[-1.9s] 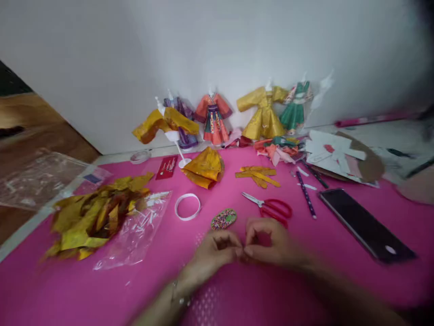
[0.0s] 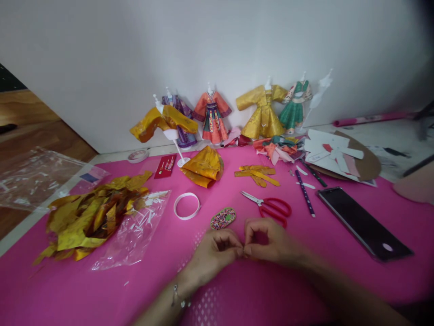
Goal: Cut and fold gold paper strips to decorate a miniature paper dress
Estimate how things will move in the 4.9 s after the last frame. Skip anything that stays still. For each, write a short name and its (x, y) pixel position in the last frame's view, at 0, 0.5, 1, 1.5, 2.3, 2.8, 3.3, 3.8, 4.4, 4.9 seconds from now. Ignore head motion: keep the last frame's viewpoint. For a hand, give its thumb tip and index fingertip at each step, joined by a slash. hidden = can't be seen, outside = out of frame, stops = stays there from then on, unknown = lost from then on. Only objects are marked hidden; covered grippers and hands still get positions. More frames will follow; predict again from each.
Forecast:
left hand: (244, 253)/(242, 258) (245, 253)/(241, 259) (245, 254)/(240, 258) (245, 253)/(241, 258) (245, 253)/(241, 258) (244, 254)/(241, 258) (244, 254)/(241, 258) (240, 243)/(240, 250) stops
right hand: (245, 251)/(249, 252) (245, 251)/(250, 252) (245, 251)/(249, 252) (245, 252)/(249, 252) (245, 252)/(248, 252) (246, 251)/(248, 252) (245, 251)/(248, 252) (248, 243)/(247, 249) stops

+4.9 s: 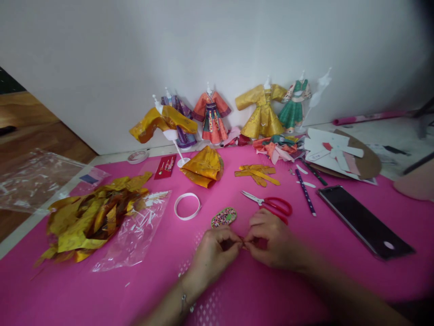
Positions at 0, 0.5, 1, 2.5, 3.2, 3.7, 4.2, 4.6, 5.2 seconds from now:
gold paper strip with gems: (243, 244) (244, 245) (244, 245) (243, 244) (247, 241) (246, 237) (246, 237) (252, 238) (250, 240)
left hand: (239, 243)/(242, 252) (240, 244)/(243, 251) (239, 245)/(243, 251) (236, 247)/(235, 248) (230, 244)/(233, 248) (225, 226)/(227, 233) (235, 230)/(238, 233) (240, 237)/(241, 241) (237, 240)/(239, 245)
right hand: (248, 241)/(250, 250) (247, 240)/(250, 249) (250, 241)/(252, 249) (252, 234)/(244, 231) (247, 241)/(241, 223) (261, 237)/(242, 223) (248, 233)/(248, 238) (247, 236)/(246, 242) (246, 238)/(248, 246)

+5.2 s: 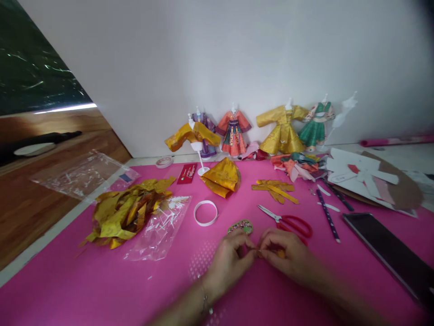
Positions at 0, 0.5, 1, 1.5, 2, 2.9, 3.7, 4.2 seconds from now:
gold paper strip with gems: (267, 254) (261, 255) (261, 257) (261, 258) (261, 257) (260, 259) (261, 257) (263, 260)
left hand: (253, 252)/(256, 257) (245, 246)/(251, 248) (249, 249)/(252, 247) (139, 254)/(145, 257) (136, 262)/(134, 263) (133, 309)/(145, 293) (132, 261)/(132, 260) (135, 258)/(133, 255)
right hand: (263, 251)/(264, 260) (267, 239)/(263, 243) (266, 241)/(262, 244) (263, 243)/(261, 247) (264, 244)/(262, 247) (265, 246)/(262, 247) (266, 245)/(264, 245) (268, 243)/(267, 246)

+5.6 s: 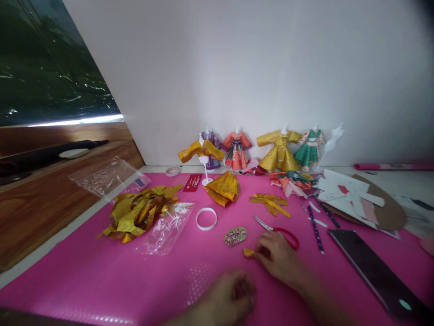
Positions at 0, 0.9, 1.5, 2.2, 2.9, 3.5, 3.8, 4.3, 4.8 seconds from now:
gold paper strip with gems: (250, 254) (249, 249) (249, 244) (256, 246) (255, 245) (259, 242) (255, 242) (247, 244) (258, 253)
left hand: (252, 307)/(252, 298) (254, 250)/(246, 255) (255, 255)/(248, 257) (266, 271)/(264, 263) (266, 273)/(260, 280) (258, 250)/(246, 256) (255, 244)/(247, 251) (262, 254)/(252, 250) (246, 236)/(244, 234)
right hand: (253, 249)/(259, 256) (255, 251)/(255, 253) (255, 251)/(259, 257) (256, 239)/(262, 248) (257, 238)/(259, 243) (266, 237)/(266, 227) (262, 246)/(256, 241) (252, 268)/(255, 268) (253, 248)/(258, 254)

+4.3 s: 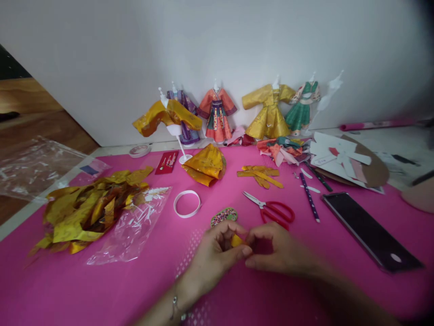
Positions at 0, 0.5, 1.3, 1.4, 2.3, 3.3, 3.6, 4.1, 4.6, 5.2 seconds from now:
gold paper strip with gems: (238, 241) (253, 244) (252, 231) (249, 229) (240, 208) stops
green oval tray of colorful gems: (224, 216) (224, 216) (225, 218) (225, 218) (226, 219) (241, 228) (242, 226) (240, 225) (238, 225) (236, 226)
left hand: (258, 248)/(244, 239) (235, 225)/(232, 220) (221, 223)/(226, 212) (219, 223)/(222, 209) (221, 227)/(223, 209) (232, 230)/(227, 210) (235, 240)/(234, 212) (236, 234)/(232, 212) stops
right hand: (245, 262)/(248, 260) (244, 233)/(250, 239) (256, 227)/(245, 211) (256, 227)/(242, 209) (264, 217)/(252, 199) (245, 238)/(244, 208) (244, 236)/(245, 206) (249, 231)/(247, 204) (254, 228)/(251, 203) (254, 229)/(248, 201)

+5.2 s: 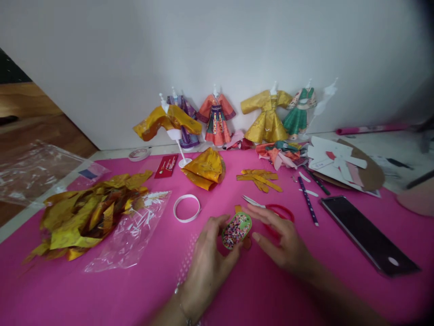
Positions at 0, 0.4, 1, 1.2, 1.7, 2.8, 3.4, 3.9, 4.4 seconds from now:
green oval tray of colorful gems: (237, 231) (238, 233) (237, 234) (237, 234) (236, 233) (230, 222) (230, 220) (220, 230) (217, 235)
red-handled scissors: (269, 208) (269, 208) (269, 208) (269, 208) (269, 208) (273, 216) (266, 213) (264, 211) (281, 223)
left hand: (235, 239)/(232, 219) (236, 241)/(235, 221) (238, 242)/(234, 220) (237, 242)/(234, 220) (237, 242)/(233, 221) (227, 229)/(222, 211) (227, 230)/(222, 210) (215, 237)/(215, 217) (212, 242)/(213, 224)
right hand: (255, 234)/(248, 206) (264, 231)/(253, 215) (261, 233)/(243, 222) (263, 231)/(246, 221) (262, 231)/(246, 226) (284, 207)/(278, 205) (270, 218)/(268, 216) (268, 215)/(266, 214) (287, 236)/(283, 227)

